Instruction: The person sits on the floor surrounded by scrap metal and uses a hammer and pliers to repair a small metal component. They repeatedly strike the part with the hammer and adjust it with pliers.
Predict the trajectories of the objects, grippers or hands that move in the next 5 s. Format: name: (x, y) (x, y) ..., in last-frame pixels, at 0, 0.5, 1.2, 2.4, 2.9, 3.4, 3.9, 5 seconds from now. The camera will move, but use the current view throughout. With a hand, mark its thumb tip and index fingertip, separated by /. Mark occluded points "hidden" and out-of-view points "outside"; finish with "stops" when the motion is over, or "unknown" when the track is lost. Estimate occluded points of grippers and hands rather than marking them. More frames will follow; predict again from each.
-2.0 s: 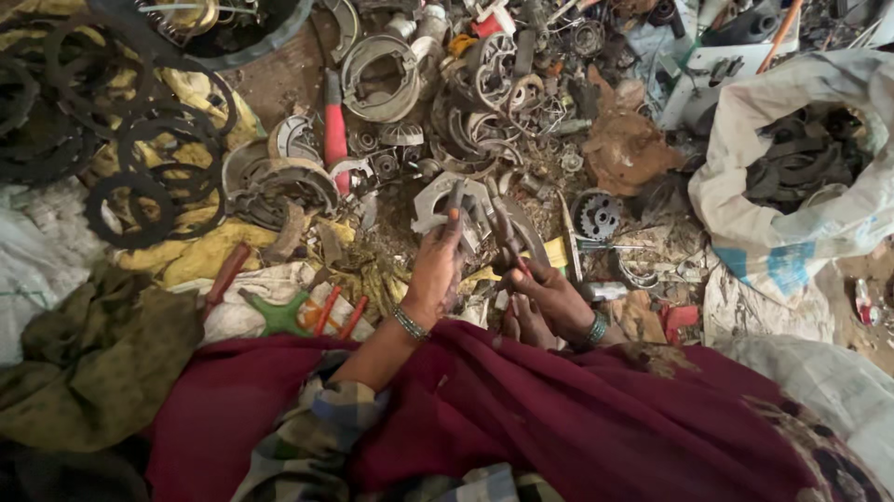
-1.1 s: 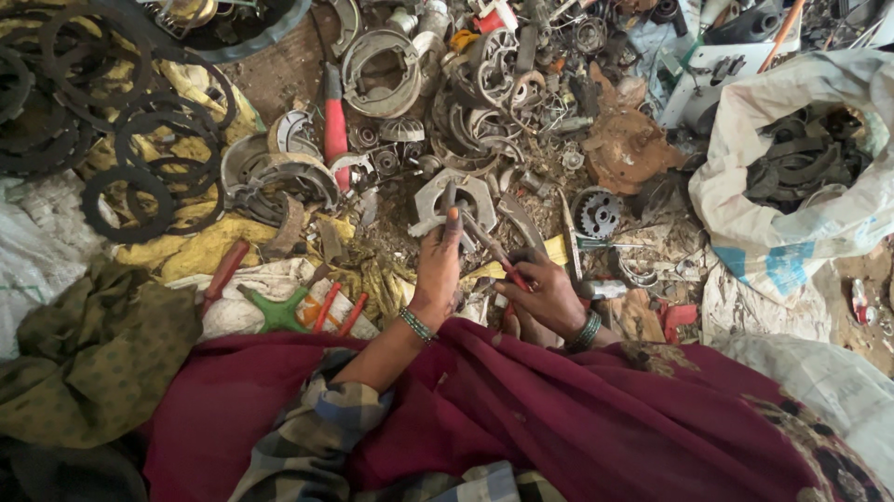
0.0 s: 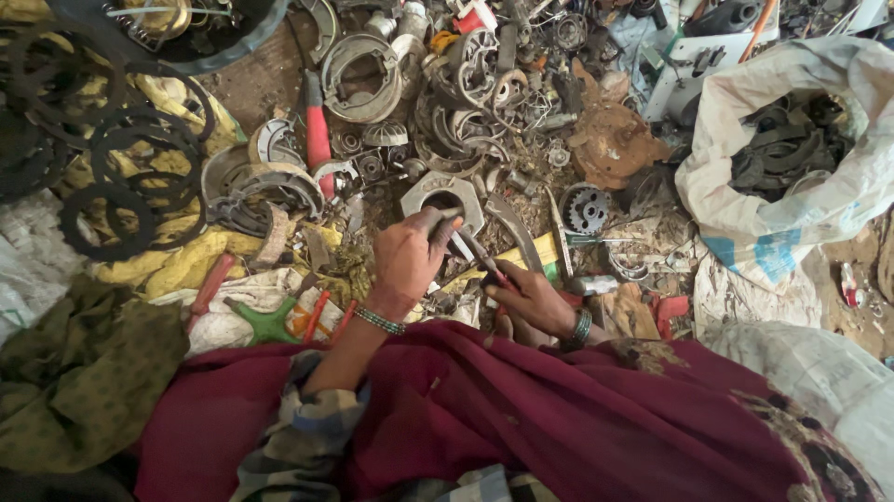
red-handled pliers: (486, 262) (483, 262) (482, 262) (492, 257) (493, 278) (495, 290) (495, 263) (504, 255)
metal part with bent arm: (455, 240) (455, 243) (444, 239) (451, 238) (442, 261) (458, 283) (468, 240) (459, 255)
left hand: (458, 221)/(453, 213) (455, 223)/(436, 227) (444, 222)/(427, 215) (449, 247)/(450, 236) (446, 277)/(445, 251) (438, 265)/(447, 267) (462, 252)/(454, 207) (442, 226)/(476, 278)
right hand: (494, 293)/(494, 266) (498, 300)/(503, 291) (498, 301)/(506, 282) (505, 296)/(516, 259) (511, 310)/(512, 277) (513, 336)/(492, 291) (513, 315)/(497, 295) (521, 274)/(532, 265)

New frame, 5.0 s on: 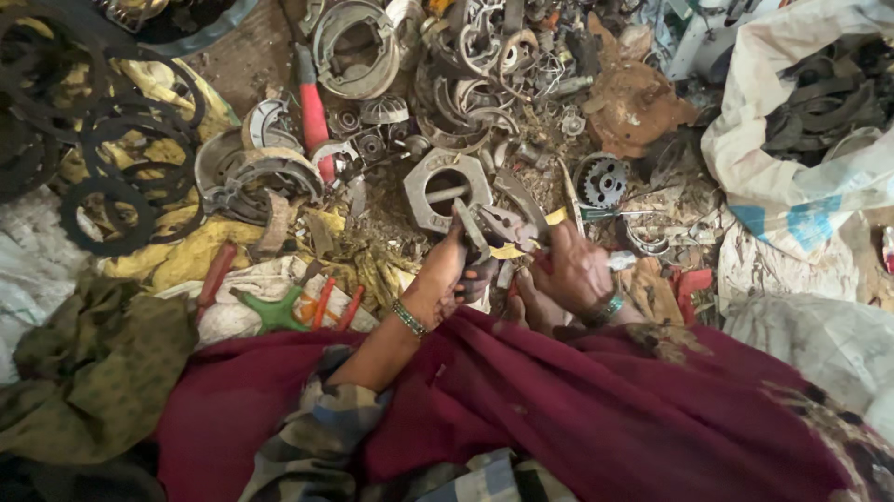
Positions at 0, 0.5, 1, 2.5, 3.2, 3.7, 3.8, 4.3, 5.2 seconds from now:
red-handled pliers: (522, 234) (542, 235) (567, 242) (586, 219) stops
metal part with bent arm: (474, 237) (459, 224) (395, 200) (368, 191) (383, 186) stops
small flanged metal housing: hidden hidden hidden hidden (573, 154) (541, 202) (530, 223) (510, 246) (505, 250)
left hand: (456, 206)/(493, 259) (454, 206)/(459, 221) (386, 183)/(383, 180) (391, 190)/(381, 180) (412, 199)/(392, 182) (457, 225)/(451, 201) (491, 237)/(479, 191) (515, 257)/(509, 217) (478, 227)/(481, 227)
right hand: (541, 253)/(552, 244) (560, 252)/(585, 242) (578, 264)/(601, 238) (577, 220)/(583, 210) (559, 158)/(561, 147) (542, 190)/(528, 180) (529, 212)/(519, 202) (530, 246)/(513, 227) (541, 259)/(527, 248)

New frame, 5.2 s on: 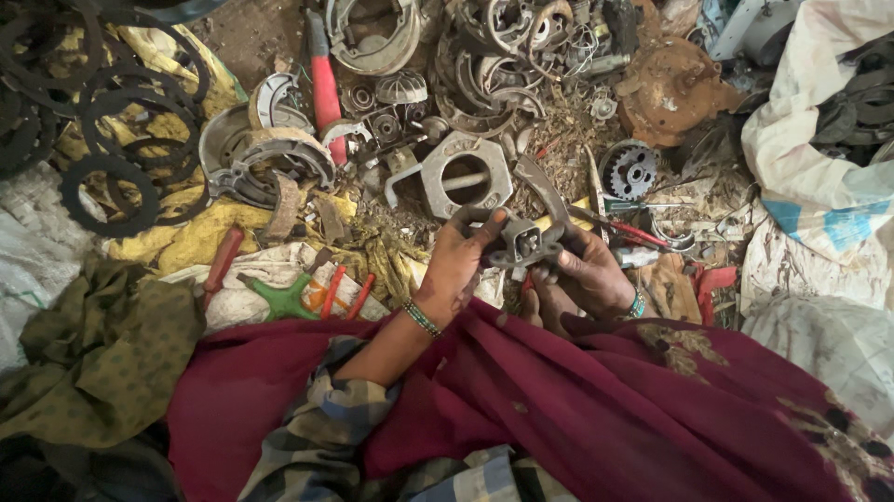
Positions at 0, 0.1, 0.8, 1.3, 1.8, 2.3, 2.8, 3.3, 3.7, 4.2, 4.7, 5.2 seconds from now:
small flanged metal housing: (524, 243) (525, 243) (528, 247) (528, 241) (527, 243) (518, 245) (537, 257) (538, 258) (543, 230) (504, 229) (406, 215) (402, 215)
left hand: (497, 217)/(499, 216) (497, 215)/(500, 218) (508, 225)/(501, 223) (502, 219)/(511, 214) (502, 221)/(511, 215) (512, 229)/(522, 207) (540, 272)/(544, 241) (545, 273)/(543, 230) (550, 265)/(522, 198) (509, 226)/(506, 197) (421, 231)/(392, 203) (415, 224)/(387, 195)
right hand: (561, 255)/(547, 241) (560, 256)/(546, 244) (559, 261)/(544, 238) (554, 256)/(543, 237) (552, 266)/(548, 253) (534, 277)/(536, 253) (540, 261)/(538, 240) (540, 264)/(540, 246) (550, 252)/(542, 226) (541, 264)/(525, 245) (535, 273)/(530, 257) (554, 266)/(569, 244)

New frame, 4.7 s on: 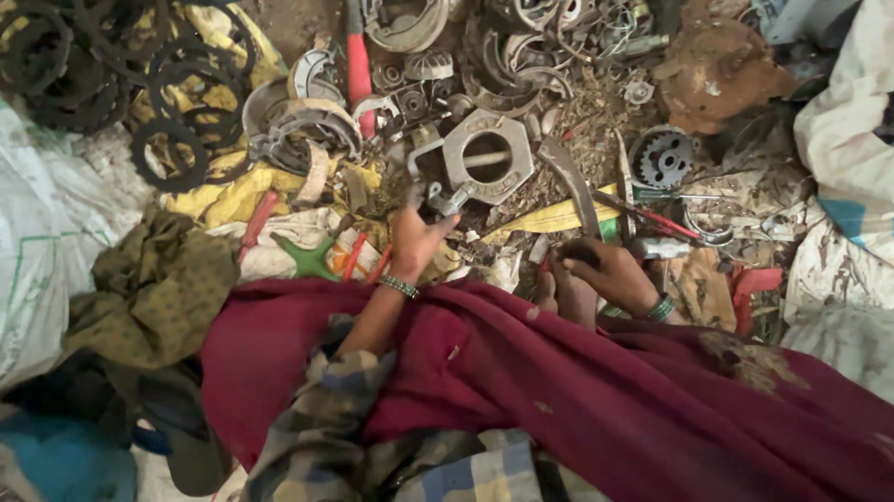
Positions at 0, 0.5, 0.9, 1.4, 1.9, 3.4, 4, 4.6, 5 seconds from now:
curved metal blade with handle: (583, 202) (583, 202) (565, 208) (550, 205) (481, 184) (537, 147) (544, 169) (534, 183) (534, 183)
right hand: (569, 266)/(565, 250) (591, 264)/(609, 243) (591, 258)/(605, 257) (570, 255)/(585, 253) (532, 231)/(538, 218) (547, 200)/(550, 202) (531, 220)/(540, 209) (654, 261)/(672, 244) (602, 335)/(603, 326)

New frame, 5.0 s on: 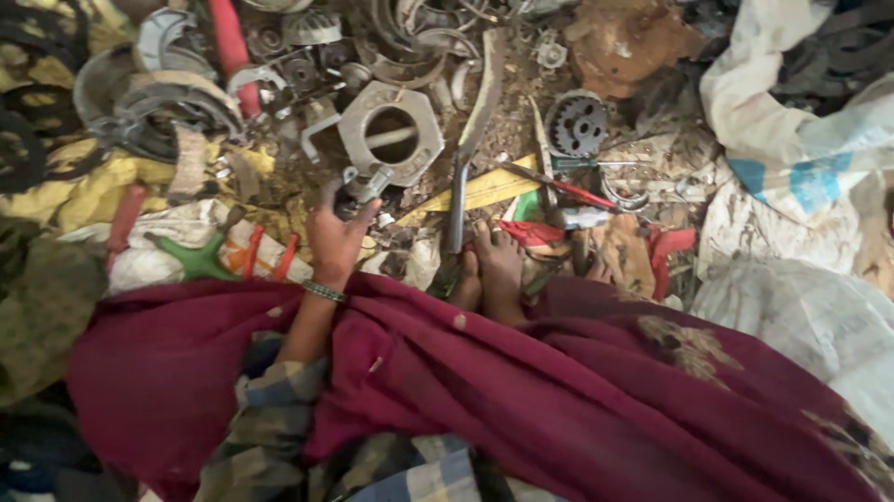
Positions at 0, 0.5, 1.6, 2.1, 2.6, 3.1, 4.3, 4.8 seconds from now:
hammer with wooden handle: (581, 219) (589, 225) (492, 103) (469, 96) (417, 130) (415, 143) (522, 95) (466, 85)
right hand: (541, 305)/(543, 295) (479, 257)/(485, 235) (482, 195)/(489, 162) (466, 181)/(481, 161) (438, 196)/(455, 175) (446, 207)/(460, 185) (501, 206)/(511, 173) (477, 183)/(485, 161)

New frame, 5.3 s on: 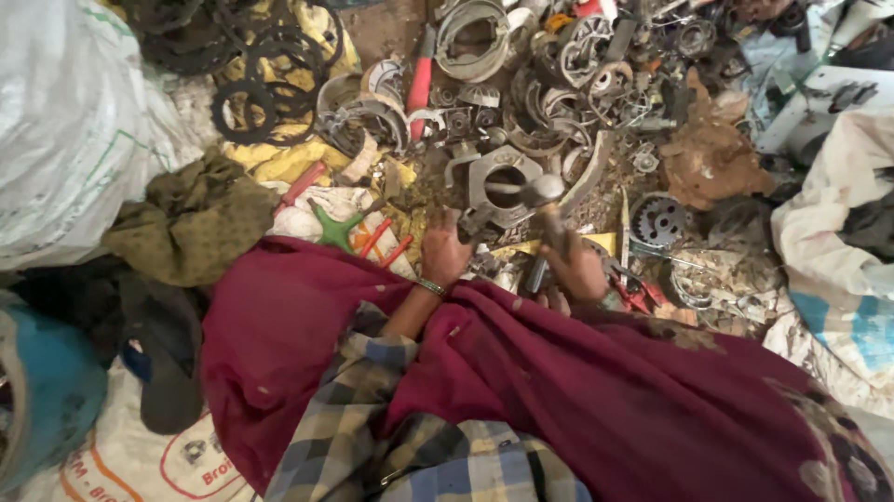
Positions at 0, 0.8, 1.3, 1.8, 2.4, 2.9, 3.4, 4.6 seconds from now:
hammer with wooden handle: (541, 191) (626, 176) (582, 171) (499, 213) (535, 210) (543, 209) stops
left hand: (480, 232)/(454, 205) (482, 234)/(461, 205) (480, 237)/(463, 202) (480, 233)/(460, 203) (462, 214)/(461, 206) (444, 208)/(472, 217) (445, 205)/(470, 218) (472, 237)/(449, 206)
right hand: (543, 243)/(563, 238) (570, 247)/(580, 251) (574, 230)/(587, 225) (543, 251)/(559, 237) (544, 264)/(552, 260) stops

